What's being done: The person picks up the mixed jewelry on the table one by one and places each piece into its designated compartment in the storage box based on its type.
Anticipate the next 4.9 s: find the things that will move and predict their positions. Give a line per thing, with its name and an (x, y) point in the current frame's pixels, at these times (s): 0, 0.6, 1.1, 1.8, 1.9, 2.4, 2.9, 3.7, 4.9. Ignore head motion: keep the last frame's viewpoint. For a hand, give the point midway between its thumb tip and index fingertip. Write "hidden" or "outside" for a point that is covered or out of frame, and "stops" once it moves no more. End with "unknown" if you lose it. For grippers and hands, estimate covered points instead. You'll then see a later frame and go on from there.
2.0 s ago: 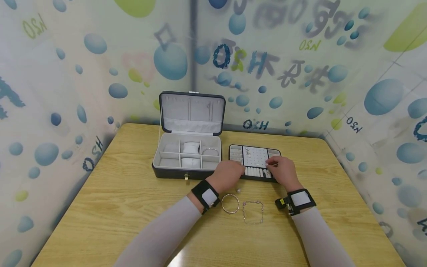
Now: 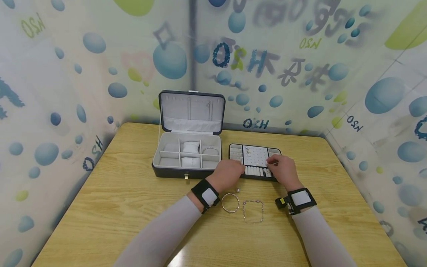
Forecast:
right hand: (264, 163) (265, 163) (264, 163) (257, 168) (255, 170) (249, 180) (243, 187) (239, 190) (240, 190)

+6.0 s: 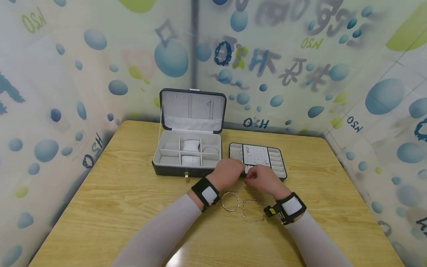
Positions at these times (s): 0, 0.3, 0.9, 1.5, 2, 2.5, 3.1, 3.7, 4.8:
small pearl stud earring: (245, 181) (246, 179) (249, 175) (253, 172) (260, 164) (267, 160) stops
right hand: (243, 182) (243, 181) (246, 176) (250, 172) (258, 164) (264, 160) stops

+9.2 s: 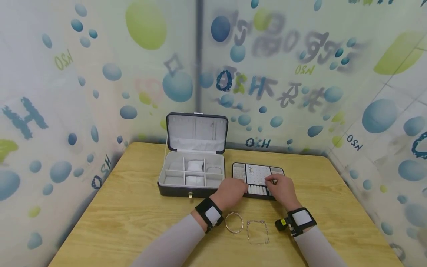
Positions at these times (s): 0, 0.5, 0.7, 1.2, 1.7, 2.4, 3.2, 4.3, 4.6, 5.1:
right hand: (262, 181) (262, 181) (262, 180) (263, 179) (272, 175) (264, 189) (243, 211) (239, 219) stops

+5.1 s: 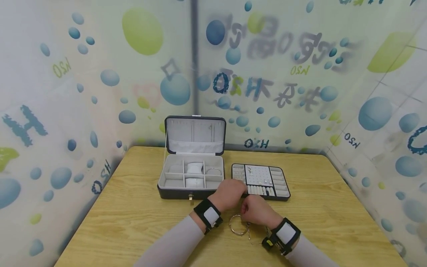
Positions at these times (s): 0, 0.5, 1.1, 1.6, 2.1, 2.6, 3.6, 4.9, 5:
silver bangle: (239, 225) (240, 223) (241, 223) (245, 218) (252, 207) (252, 204) (253, 191) (246, 193) (246, 193)
right hand: (241, 217) (242, 217) (242, 217) (246, 212) (254, 203) (254, 199) (257, 186) (252, 189) (251, 189)

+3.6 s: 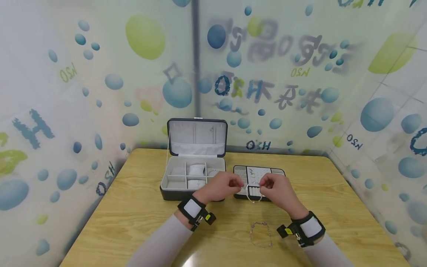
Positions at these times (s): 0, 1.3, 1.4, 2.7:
silver bangle: (254, 193) (248, 195) (248, 195) (226, 182)
left hand: (239, 188) (242, 188) (242, 188) (220, 176)
right hand: (258, 188) (253, 190) (253, 191) (244, 193)

